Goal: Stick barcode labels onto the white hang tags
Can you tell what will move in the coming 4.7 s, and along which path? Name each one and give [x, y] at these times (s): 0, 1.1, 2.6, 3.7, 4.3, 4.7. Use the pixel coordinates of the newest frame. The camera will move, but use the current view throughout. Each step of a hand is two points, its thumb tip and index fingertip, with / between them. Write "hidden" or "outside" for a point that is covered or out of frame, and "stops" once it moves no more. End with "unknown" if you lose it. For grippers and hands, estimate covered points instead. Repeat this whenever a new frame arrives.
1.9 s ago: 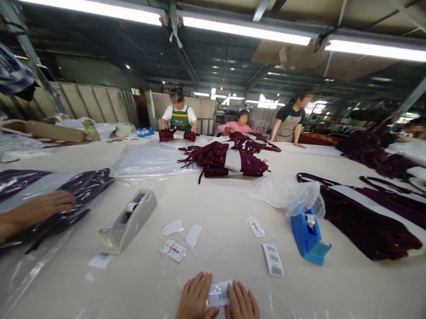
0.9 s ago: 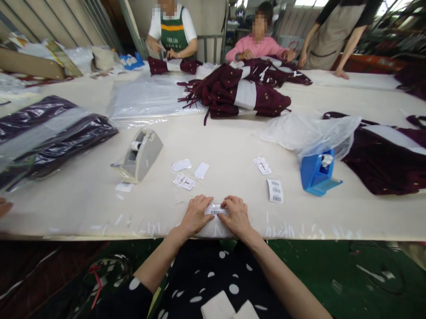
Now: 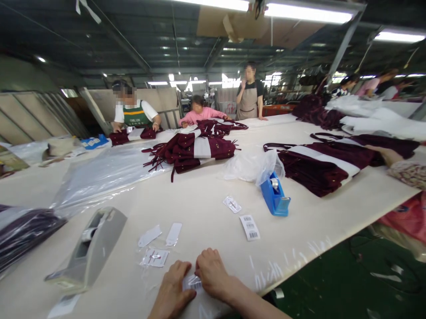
white hang tag: [194, 282] [238, 200] stops
white hang tag: [174, 234] [174, 234] [223, 260] [216, 266] [216, 263] [216, 263]
left hand: [188, 290]/[192, 274] [176, 259]/[176, 251] [222, 273]/[219, 277] [202, 270]/[197, 282] [189, 263]/[186, 256] [185, 265]/[188, 257]
right hand: [200, 270]/[198, 269] [239, 204]/[243, 202] [220, 264]/[220, 267] [225, 254]/[227, 263] stops

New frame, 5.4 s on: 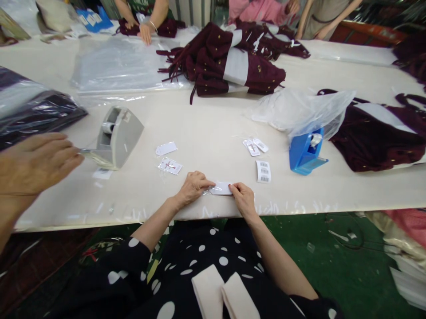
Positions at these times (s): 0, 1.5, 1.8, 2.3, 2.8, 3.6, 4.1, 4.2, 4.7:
stack of barcode label sheets: [264, 171] [257, 172] [246, 178] [246, 194] [258, 188] [254, 183] [258, 177] stops
right hand: [232, 185]/[230, 191] [262, 172]/[267, 169] [252, 188]/[259, 175] [252, 192]/[250, 181] [263, 185]/[262, 187] [259, 185]/[262, 174] [268, 178]/[264, 180] [267, 179]/[263, 182] [260, 180]/[263, 173]

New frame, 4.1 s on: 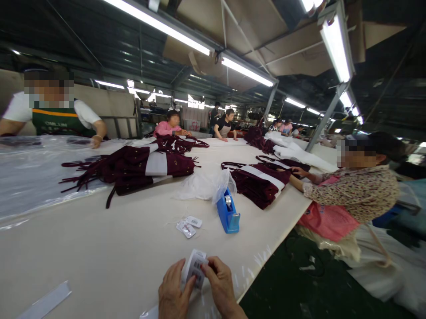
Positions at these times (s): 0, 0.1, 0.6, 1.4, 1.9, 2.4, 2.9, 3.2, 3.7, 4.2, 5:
stack of barcode label sheets: [195, 269] [196, 268] [194, 269] [197, 280] [197, 282] [196, 283] [195, 280] [197, 274] [202, 266] stops
small barcode label sheet: hidden hidden hidden hidden hidden hidden hidden [197, 283] [184, 276] [197, 274] [190, 303]
left hand: [192, 276]/[185, 263] [194, 276]/[191, 267] [193, 270]/[192, 278] [198, 274]/[195, 282] [196, 277]/[195, 282] [194, 281]/[193, 286] [195, 278]/[195, 282] [197, 277]/[192, 268] [182, 272]/[177, 280] [201, 287]/[196, 287] [187, 293]/[187, 299]
right hand: [203, 265]/[202, 269] [202, 267]/[201, 272] [198, 272]/[201, 258] [202, 265]/[198, 270] [207, 266]/[202, 267] [204, 269]/[201, 272] [200, 277]/[201, 266] [198, 272]/[203, 263] [206, 255]/[210, 246] [203, 267]/[204, 257] [189, 299]/[183, 295]

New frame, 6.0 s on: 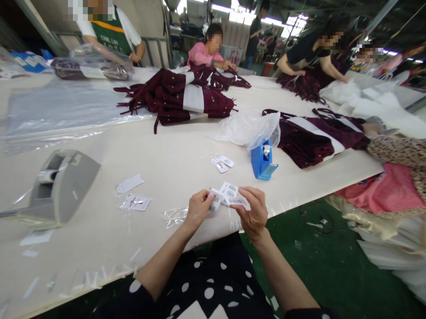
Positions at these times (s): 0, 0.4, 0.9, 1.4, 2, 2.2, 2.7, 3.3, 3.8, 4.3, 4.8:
small barcode label sheet: [216, 199] [210, 193] stops
single barcode label: [238, 202] [224, 221] [212, 240] [205, 237] [207, 240] [206, 241] [205, 238] [199, 244] [203, 252] [193, 246] [194, 243]
left hand: [215, 197]/[215, 199] [224, 200]/[226, 210] [225, 217]/[222, 220] [108, 280]/[104, 291] [88, 286]/[104, 288] [71, 308]/[81, 307] [90, 285]/[90, 294] [151, 283]/[155, 283] [196, 246]/[194, 254] [186, 243]/[184, 249] [191, 239]/[189, 246]
right hand: [235, 203]/[239, 192] [223, 226]/[234, 202] [210, 241]/[223, 208] [207, 241]/[212, 210] [207, 245]/[210, 217] [206, 243]/[208, 218] [204, 240]/[206, 218] [199, 246]/[203, 222] [202, 250]/[206, 230] [200, 249]/[200, 226] [201, 237]/[203, 240]

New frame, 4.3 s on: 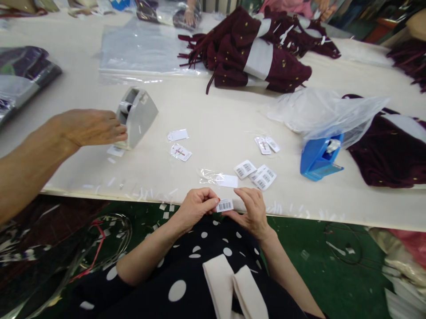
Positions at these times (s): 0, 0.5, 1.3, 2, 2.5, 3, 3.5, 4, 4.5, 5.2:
white hang tag: [228, 181] [228, 181] [228, 180] [225, 180] [225, 181] [226, 181] [228, 181] [224, 182] [225, 182] [214, 180]
single barcode label: [224, 206] [225, 204] [230, 179] [227, 180] [227, 180] [226, 181] [228, 180] [224, 181] [228, 181] [219, 180]
left hand: [220, 200]/[217, 205] [224, 199]/[220, 204] [220, 189]/[223, 185] [218, 188]/[221, 184] [218, 188]/[221, 183] [218, 188]/[221, 184] [219, 187]/[222, 183] [218, 188]/[222, 183] [218, 185]/[217, 173] [215, 181]/[212, 171]
right hand: [228, 211]/[234, 192] [232, 202]/[232, 205] [237, 178]/[237, 183] [232, 178]/[232, 183] [231, 179]/[231, 184] [231, 180]/[232, 184] [233, 181]/[234, 178] [225, 191]/[226, 180] [237, 191]/[238, 183] [230, 189]/[228, 179]

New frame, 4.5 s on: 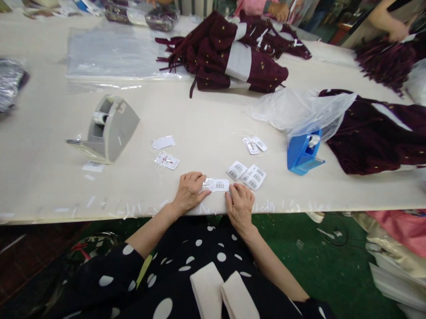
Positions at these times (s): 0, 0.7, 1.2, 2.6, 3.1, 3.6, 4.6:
white hang tag: [218, 185] [207, 185] [203, 186] [265, 136] stops
white hang tag: [164, 143] [164, 143] [164, 143] [164, 143] [168, 135] [176, 123] [240, 185]
single barcode label: [220, 185] [211, 186] [206, 187] hidden hidden hidden hidden
left hand: [210, 191]/[208, 178] [207, 187]/[203, 177] [201, 188]/[199, 183] [172, 163]/[172, 161] unknown
right hand: [230, 194]/[230, 186] [223, 193]/[220, 184] [223, 192]/[224, 181] [259, 154]/[260, 154] [226, 191]/[220, 186] [229, 183]/[227, 178] [239, 185]/[236, 185]

